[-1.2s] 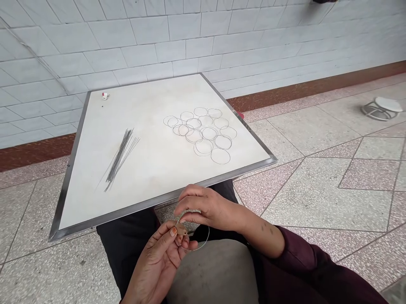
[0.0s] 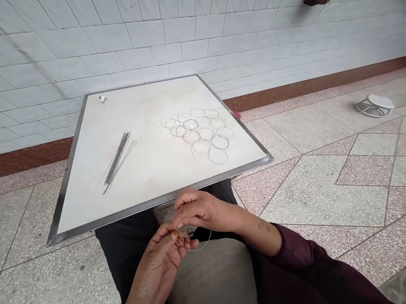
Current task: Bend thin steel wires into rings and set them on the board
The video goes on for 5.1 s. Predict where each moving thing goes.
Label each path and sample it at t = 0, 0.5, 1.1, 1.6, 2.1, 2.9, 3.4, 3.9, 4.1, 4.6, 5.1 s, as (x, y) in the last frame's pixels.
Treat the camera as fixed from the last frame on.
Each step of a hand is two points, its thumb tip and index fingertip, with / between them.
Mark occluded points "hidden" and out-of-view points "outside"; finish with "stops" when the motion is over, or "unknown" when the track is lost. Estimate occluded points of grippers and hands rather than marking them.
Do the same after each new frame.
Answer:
thin steel wire ring: (193, 231) (188, 229) (183, 221) (182, 219) (168, 211) (169, 205) (174, 206) (176, 209) (175, 208) (172, 210) (167, 208)
small piece of brown tape: (181, 233) (177, 229) (171, 224) (171, 223) (155, 217) (162, 216) (168, 218) (172, 221) (173, 224) (167, 225) (162, 222)
left hand: (178, 230)/(179, 228) (175, 232)/(177, 234) (169, 226)/(172, 229) (169, 225)/(172, 229) (153, 219)/(152, 221) (161, 221)/(160, 221) (165, 221)/(165, 221) (167, 223)/(172, 222) (168, 224)/(171, 222) (165, 226)/(166, 226) (159, 226)/(161, 226)
right hand: (179, 227)/(172, 226) (175, 219)/(174, 219) (178, 207)/(177, 205) (177, 207)/(177, 207) (174, 226)/(174, 218) (167, 254)/(180, 170) (170, 241)/(168, 181) (171, 243)/(169, 184) (172, 244)/(168, 187) (182, 256)/(179, 175) (178, 230)/(177, 225)

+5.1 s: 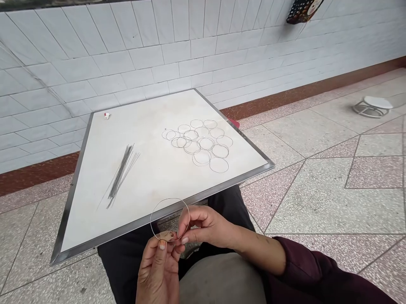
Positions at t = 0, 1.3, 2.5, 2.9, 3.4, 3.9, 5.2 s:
right hand: (182, 243)/(181, 237) (184, 218)/(183, 213) (188, 212)/(186, 212) (181, 250)/(178, 225) (177, 242)/(179, 236) (178, 239)/(174, 236) (179, 230)/(183, 229)

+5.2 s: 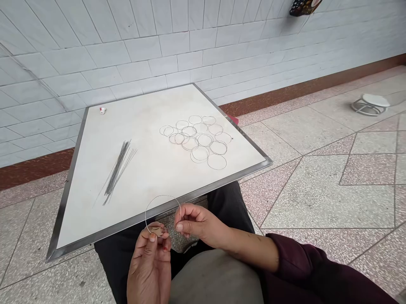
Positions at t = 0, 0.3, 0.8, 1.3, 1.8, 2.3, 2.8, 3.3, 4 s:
thin steel wire ring: (163, 216) (166, 218) (169, 221) (180, 227) (182, 230) (182, 229) (184, 228) stops
small piece of brown tape: (157, 231) (157, 232) (158, 233) (168, 235) (172, 235) (171, 236) (174, 234) stops
left hand: (153, 233)/(156, 234) (155, 232)/(157, 234) (155, 234)/(155, 235) (166, 235)/(168, 234) (168, 234)/(171, 232) (168, 236)/(171, 235) (168, 234)/(173, 233) stops
right hand: (175, 228)/(179, 227) (181, 215)/(181, 208) (181, 247)/(177, 195) (189, 276)/(175, 193) (193, 278)/(175, 197) (191, 274)/(174, 197) (191, 271)/(175, 199) (192, 270)/(175, 198) (190, 264)/(175, 202)

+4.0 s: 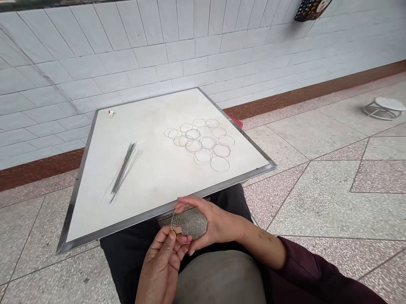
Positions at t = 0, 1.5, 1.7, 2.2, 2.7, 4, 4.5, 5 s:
thin steel wire ring: (188, 225) (191, 233) (191, 232) (193, 232) (196, 238) (175, 219) (172, 216) (174, 216)
small piece of brown tape: (177, 229) (184, 234) (185, 231) (186, 231) (188, 240) (167, 223) stops
left hand: (174, 232)/(176, 230) (180, 234)/(186, 238) (182, 235)/(187, 232) (181, 235)/(188, 232) (185, 237)/(188, 241) (168, 226)/(165, 222) (167, 227)/(162, 225) (168, 226)/(166, 225)
right hand: (191, 261)/(179, 200) (184, 224)/(179, 225) (186, 222)/(181, 225) (187, 224)/(182, 228) (188, 229)/(183, 235) (172, 238)/(173, 229) (171, 232)/(169, 228) (173, 233)/(171, 233)

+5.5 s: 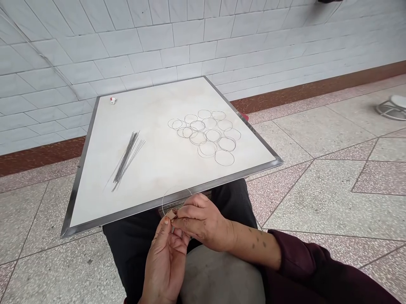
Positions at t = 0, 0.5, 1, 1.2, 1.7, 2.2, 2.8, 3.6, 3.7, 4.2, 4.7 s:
thin steel wire ring: (178, 207) (177, 205) (185, 215) (184, 218) (184, 203) (186, 205) (187, 222) (186, 229) stops
small piece of brown tape: (171, 215) (170, 214) (176, 216) (174, 217) (177, 204) (176, 203) (178, 213) (175, 218) (176, 217) (176, 212) (177, 205)
left hand: (171, 217)/(168, 213) (170, 217)/(167, 214) (175, 218)/(175, 216) (173, 220)/(174, 218) (173, 206)/(177, 210) (175, 201)/(179, 206) (179, 213)/(184, 217) (178, 216)/(182, 210) (178, 216)/(182, 209) (175, 214)/(181, 204) (173, 217)/(173, 201)
right hand: (178, 228)/(172, 225) (177, 230)/(174, 223) (180, 243)/(176, 195) (178, 243)/(175, 196) (179, 229)/(177, 182) (179, 202)/(171, 192) (180, 214)/(176, 213) (181, 222)/(179, 221) (181, 223)/(179, 223) (184, 214)/(183, 217) (185, 213)/(186, 220)

